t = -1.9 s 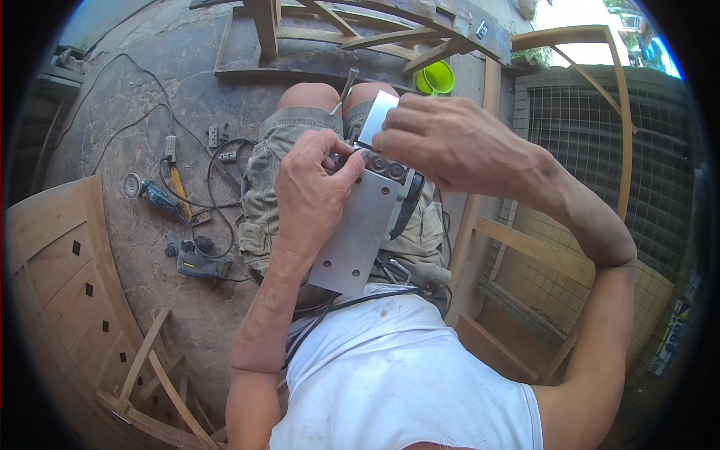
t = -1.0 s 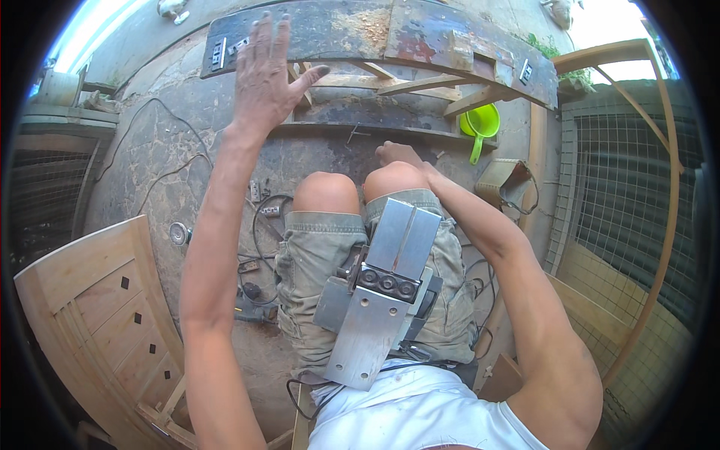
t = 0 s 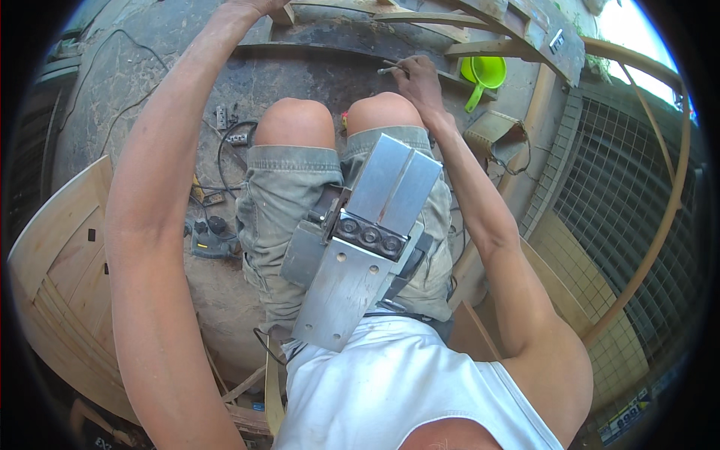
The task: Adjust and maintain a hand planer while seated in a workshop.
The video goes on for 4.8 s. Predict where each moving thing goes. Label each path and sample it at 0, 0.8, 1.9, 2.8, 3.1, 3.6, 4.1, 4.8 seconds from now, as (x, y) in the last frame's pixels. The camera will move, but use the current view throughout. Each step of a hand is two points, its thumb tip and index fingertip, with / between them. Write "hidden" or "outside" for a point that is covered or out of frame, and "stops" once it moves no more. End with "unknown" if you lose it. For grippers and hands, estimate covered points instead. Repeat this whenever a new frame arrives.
electric hand planer: (364, 241) (364, 249) (366, 248) (362, 257) (362, 258) (360, 238) (348, 241) (348, 242)
metal T-handle socket wrench: (389, 69) outside outside outside outside outside (473, 351) (458, 368)
left hand: outside (349, 220)/(346, 206) (345, 216)/(351, 201) (365, 237)/(370, 208) (360, 238)/(365, 215) (343, 207)/(335, 183) (332, 220)/(330, 182) (355, 258)/(319, 209)
right hand: (396, 67)/(399, 61) (432, 267)/(419, 259) (386, 254)/(389, 233) (381, 250)/(371, 225) (370, 242)/(366, 216) (530, 223)/(507, 213) (415, 238)/(413, 227) (412, 238)/(407, 219)

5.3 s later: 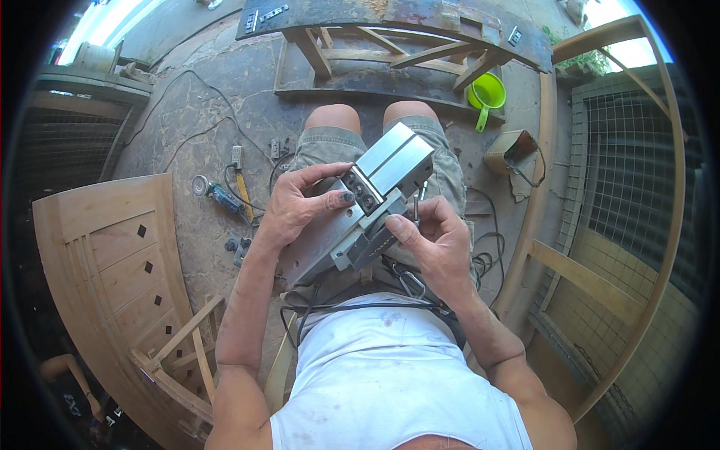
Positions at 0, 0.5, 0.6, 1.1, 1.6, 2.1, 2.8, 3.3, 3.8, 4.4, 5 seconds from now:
electric hand planer: (358, 208) (375, 196) (375, 195) (382, 185) (384, 183) (377, 193) (368, 193) stops
metal T-handle socket wrench: (417, 205) (462, 133) (439, 111) (449, 129) (465, 130) (447, 170) (443, 183) (441, 191) (412, 165) (402, 164) (424, 163)
dark steel try square: (267, 188) (267, 188) (267, 188) (267, 188) (267, 188) (267, 188) (267, 188) (271, 166) (358, 160) (417, 207) (384, 200)
left hand: (352, 197)/(351, 167) (385, 251)/(347, 165) (368, 262)/(331, 181) (353, 231)/(363, 160) (387, 218)/(379, 177) (385, 211)/(377, 173) (270, 201)/(267, 209) (302, 201)/(296, 203) (290, 149)/(293, 138) (321, 156)/(325, 144) (323, 155)/(328, 140)
right hand: (394, 220)/(403, 219) (475, 137)/(457, 142) (458, 109)/(439, 115) (461, 133)/(441, 139) (462, 132)/(443, 131) (415, 205)/(418, 186) (431, 206)/(406, 190) (427, 223)/(402, 198) (407, 207)/(398, 192) (402, 200)/(393, 186) (398, 198)/(399, 179)

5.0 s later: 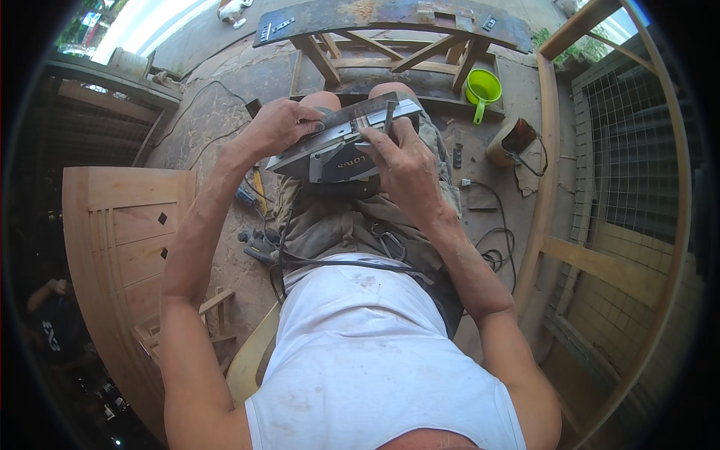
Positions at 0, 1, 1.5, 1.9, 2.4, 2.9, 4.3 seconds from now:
electric hand planer: (343, 146) (347, 147) (348, 146) (344, 146) (350, 144) (353, 146) (366, 187)
metal T-handle socket wrench: (389, 117) (413, 108) (415, 105) (411, 106) (411, 108) (458, 100) hidden
dark steel try square: (332, 119) (330, 119) (332, 118) (334, 113) (333, 123) (337, 123) (263, 156)
left hand: (313, 127)/(319, 118) (323, 125)/(323, 119) (326, 123)/(331, 112) (320, 117)/(328, 106) (319, 127)/(326, 122) (321, 129)/(324, 121) (274, 167)/(275, 172)
right hand: (370, 151)/(368, 131) (373, 143)/(375, 124) (376, 138)/(378, 120) (374, 140)/(376, 121) (374, 142)/(378, 123) (431, 113)/(438, 103) (446, 157)/(445, 158)

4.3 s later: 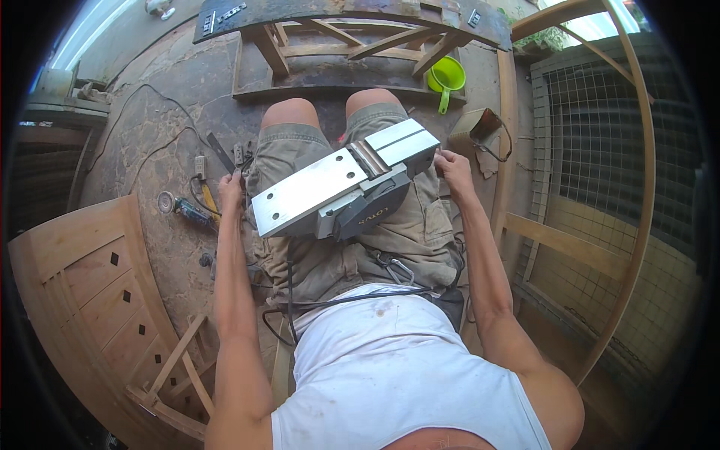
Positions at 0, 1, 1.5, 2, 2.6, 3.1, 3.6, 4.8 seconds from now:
electric hand planer: (347, 186) (361, 196) (360, 196) (354, 187) (358, 193) (357, 188) (366, 194) (366, 185)
dark-handled screwdriver: hidden hidden hidden hidden (503, 133) (501, 152) (472, 190) (477, 205)
left hand: (237, 167)/(238, 172) (377, 180)/(360, 143) (391, 197)/(367, 148) (369, 176)/(348, 151) (372, 174)/(352, 156) (372, 168)/(358, 150) stops
right hand: (432, 154)/(429, 154) (431, 174)/(409, 177) (423, 168)/(422, 169) (475, 153)/(471, 154) (503, 133)/(502, 131) (513, 151)/(507, 150) (476, 186)/(466, 182) (459, 202)/(452, 192)

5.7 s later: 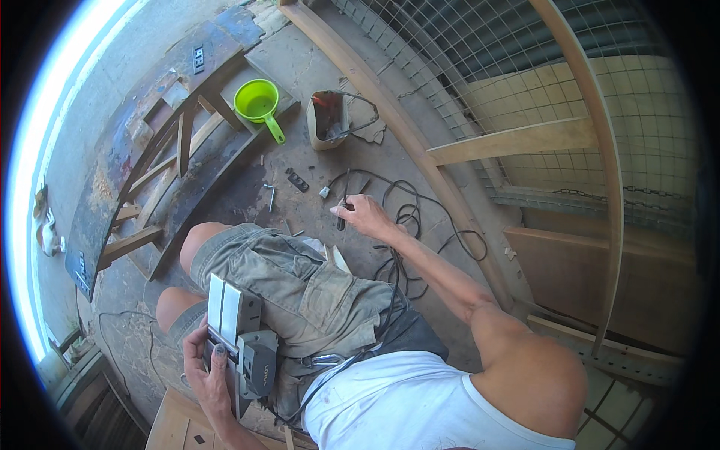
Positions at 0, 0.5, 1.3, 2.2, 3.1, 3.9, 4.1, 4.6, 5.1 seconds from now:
electric hand planer: (238, 343) (239, 347) (239, 348) (238, 358) (240, 353) (245, 346) (244, 344) (234, 366) (234, 366)
dark-handled screwdriver: (343, 204) (353, 119) hidden hidden hidden hidden hidden hidden hidden
left hand: (220, 347)/(210, 328) (221, 348)/(206, 327) (220, 351)/(207, 332) (220, 359)/(205, 343) (223, 356)/(208, 339) (240, 331)/(217, 317) (247, 317)/(221, 305) (205, 389)/(207, 388) (332, 344)/(334, 343)
right hand: (336, 209)/(342, 207) (342, 115)/(344, 114) (322, 123)/(326, 131) (324, 122)/(324, 119) (297, 231)/(299, 226) (324, 130)/(327, 125) (331, 140)/(334, 137) (361, 155)/(367, 152) (353, 151)/(360, 147)

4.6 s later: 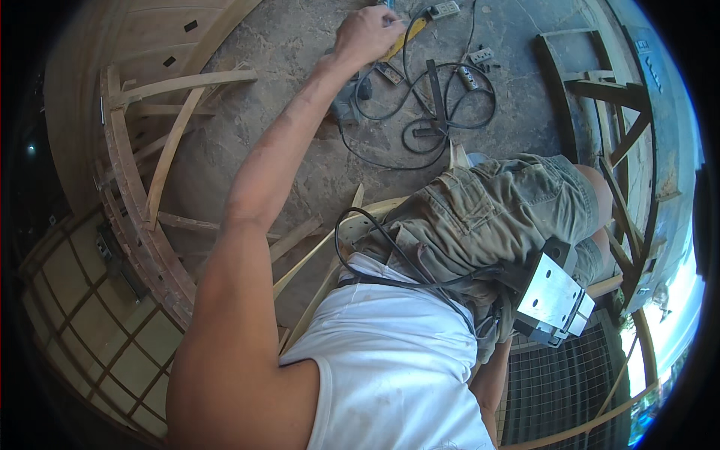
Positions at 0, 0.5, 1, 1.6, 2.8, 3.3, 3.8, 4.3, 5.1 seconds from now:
electric hand planer: (551, 298) (551, 298) (551, 298) (549, 305) (552, 301) (549, 299) (525, 242) (527, 230) (520, 219)
left hand: (405, 26)/(393, 22) (367, 187)/(363, 185) (564, 160)/(560, 149) (590, 266)/(567, 247) (566, 267)/(564, 254) (563, 267)/(559, 261) (562, 226)/(553, 218) (569, 229)/(561, 221) (565, 218)/(559, 211)
right hand: (526, 300)/(522, 299) (534, 304)/(531, 304) (557, 309)/(551, 299) (576, 306)/(571, 278) (558, 304)/(554, 300) (552, 301)/(549, 301) (516, 290)/(512, 287) (462, 238)/(455, 238) (552, 263)/(549, 259)

